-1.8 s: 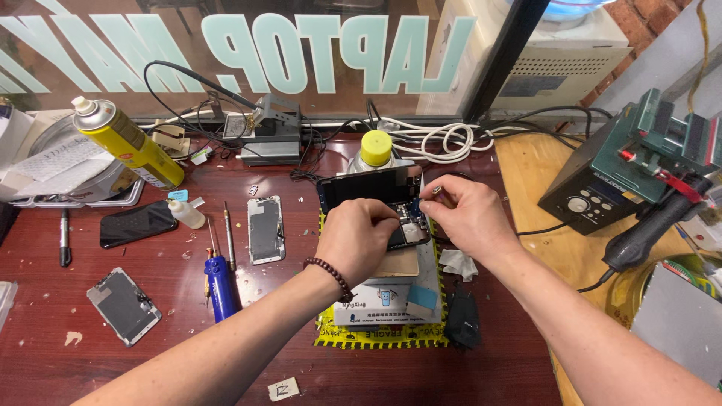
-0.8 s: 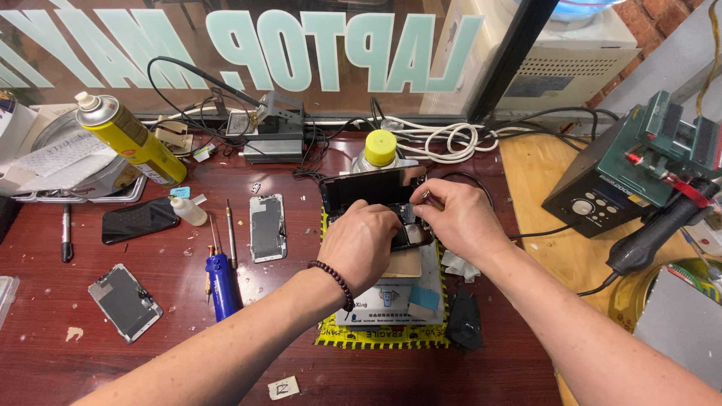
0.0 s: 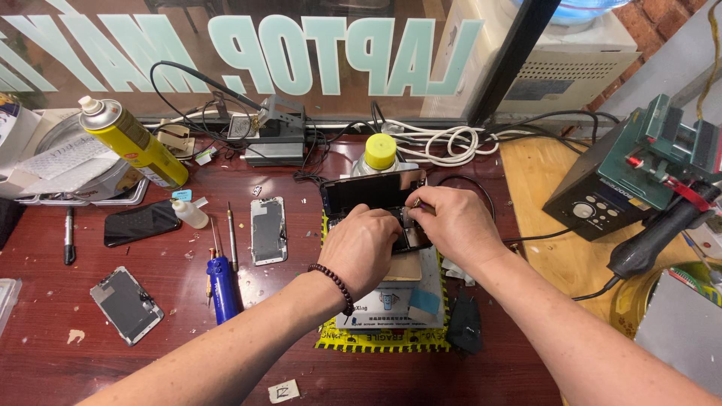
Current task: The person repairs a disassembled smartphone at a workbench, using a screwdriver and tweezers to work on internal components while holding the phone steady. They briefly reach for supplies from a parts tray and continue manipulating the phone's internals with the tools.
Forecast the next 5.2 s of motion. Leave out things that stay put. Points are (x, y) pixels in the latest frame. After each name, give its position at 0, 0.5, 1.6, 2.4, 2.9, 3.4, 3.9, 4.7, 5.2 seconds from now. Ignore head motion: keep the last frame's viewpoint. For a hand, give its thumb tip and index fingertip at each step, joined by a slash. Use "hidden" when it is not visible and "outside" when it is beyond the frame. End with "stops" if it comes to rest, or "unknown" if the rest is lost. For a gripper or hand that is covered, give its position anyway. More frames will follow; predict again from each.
gold precision screwdriver with purple band: (424, 205) (422, 207) (418, 210) (418, 209) (431, 202) (485, 185) (498, 201) (425, 151) (424, 150)
left hand: (390, 237)/(394, 238) (391, 238)/(397, 238) (391, 242)/(398, 243) (393, 240)/(399, 240) (395, 235)/(402, 232) (400, 229)/(405, 228) (404, 214)/(406, 215) (373, 193)/(392, 199) (374, 190)/(393, 199)
right hand: (410, 213)/(409, 202) (410, 214)/(409, 202) (413, 215)/(411, 208) (417, 215)/(418, 211) (426, 207)/(424, 203) (464, 185)/(470, 176) (482, 166)/(472, 165) (412, 154)/(458, 92) (408, 156)/(451, 95)

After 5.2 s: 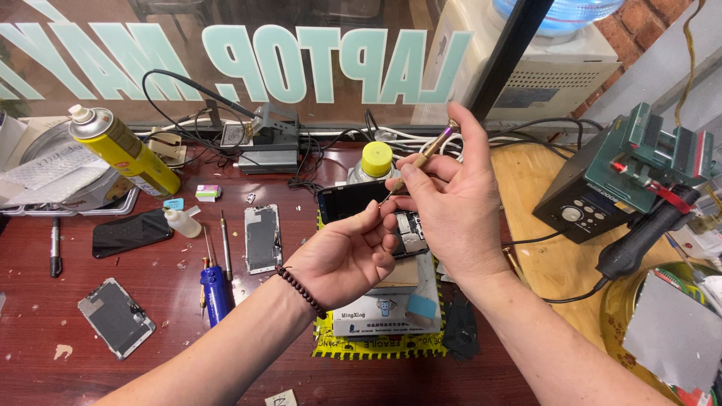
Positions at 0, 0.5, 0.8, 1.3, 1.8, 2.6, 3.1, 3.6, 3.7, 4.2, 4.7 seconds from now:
gold precision screwdriver with purple band: (421, 160) (418, 164) (420, 164) (422, 167) (424, 168) (427, 169) (450, 185) (444, 188) (440, 189) (436, 193) (436, 199)
left hand: (371, 199)/(390, 208) (372, 202)/(388, 213) (374, 203)/(390, 211) (372, 201)/(393, 212) (375, 208)/(392, 213) (366, 204)/(393, 220) (384, 247)/(400, 223) (384, 252)/(400, 225) (384, 252)/(400, 228) (384, 253)/(399, 229) (385, 247)/(405, 226)

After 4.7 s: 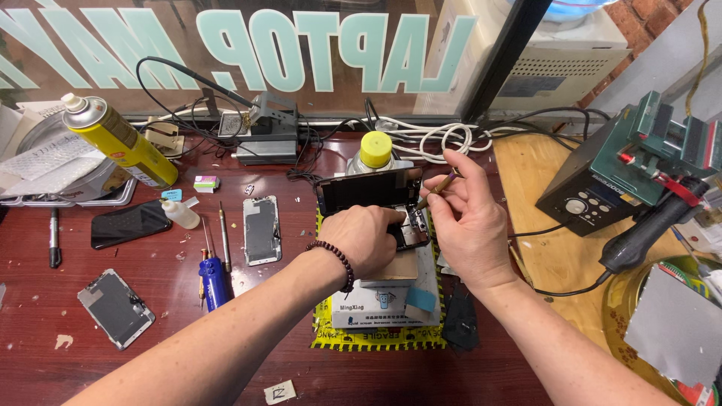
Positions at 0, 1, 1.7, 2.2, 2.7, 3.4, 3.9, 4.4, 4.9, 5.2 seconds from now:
gold precision screwdriver with purple band: (437, 189) (433, 192) (423, 193) (421, 192) (419, 193) (422, 193) (425, 189) (430, 190) (442, 184) (439, 191)
right hand: (431, 197)/(448, 154) (427, 197)/(441, 157) (414, 205)/(421, 165) (418, 201)/(418, 168) (417, 198)/(415, 166) (419, 202)/(419, 169) (416, 201)/(419, 167) (421, 200)/(428, 162) (434, 189)/(455, 146) (433, 195)/(452, 153)

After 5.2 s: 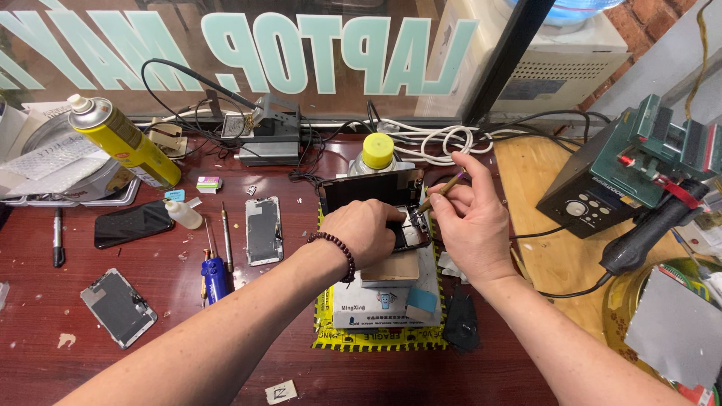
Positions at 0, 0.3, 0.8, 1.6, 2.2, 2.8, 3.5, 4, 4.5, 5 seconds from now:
gold precision screwdriver with purple band: (440, 193) (439, 193) (436, 195) (422, 191) (439, 187) (439, 193) (438, 194) (423, 195) (422, 192) (444, 191)
right hand: (434, 197)/(454, 155) (433, 199)/(452, 158) (429, 200)/(446, 158) (411, 200)/(417, 162) (435, 189)/(449, 151) (432, 195)/(450, 158) (432, 195)/(447, 159) (414, 202)/(417, 177) (417, 203)/(415, 168) (433, 195)/(446, 158)

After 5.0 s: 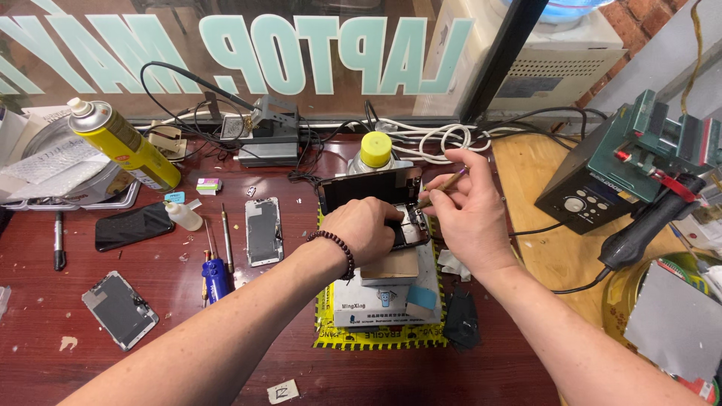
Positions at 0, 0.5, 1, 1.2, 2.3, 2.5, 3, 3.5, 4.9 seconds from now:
gold precision screwdriver with purple band: (442, 188) (463, 192) (492, 229) (472, 213) (462, 218) (465, 216) (483, 215) (497, 188) (454, 163)
left hand: (381, 234)/(403, 217) (381, 231)/(402, 219) (387, 233)/(404, 221) (387, 231)/(404, 220) (388, 225)/(401, 216) (388, 224)/(401, 217) (388, 224)/(401, 217) (389, 222)/(401, 218) (392, 219)/(401, 218)
right hand: (432, 192)/(444, 156) (456, 192)/(477, 166) (500, 228)/(508, 229) (479, 212)/(484, 213) (469, 227)/(453, 202) (475, 222)/(455, 207) (484, 213)/(472, 199) (499, 187)/(495, 182) (454, 159)/(479, 138)

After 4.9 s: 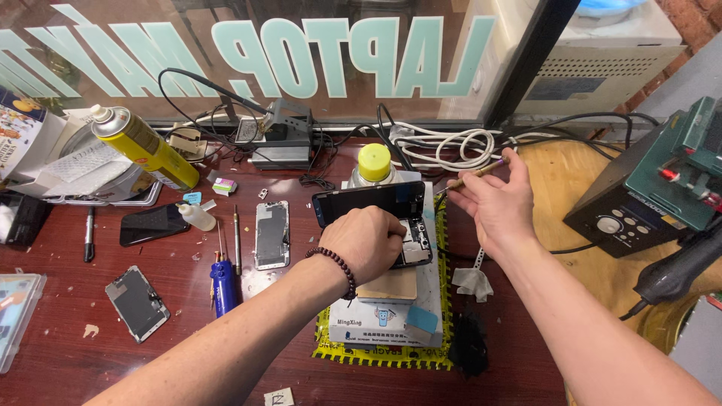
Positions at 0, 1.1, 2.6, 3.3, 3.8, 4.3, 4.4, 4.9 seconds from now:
gold precision screwdriver with purple band: (469, 176) (445, 204) (450, 202) (445, 202) stops
right hand: (468, 173)/(500, 148) (435, 206)/(469, 171) (440, 204)/(478, 167) (436, 205)/(472, 167) stops

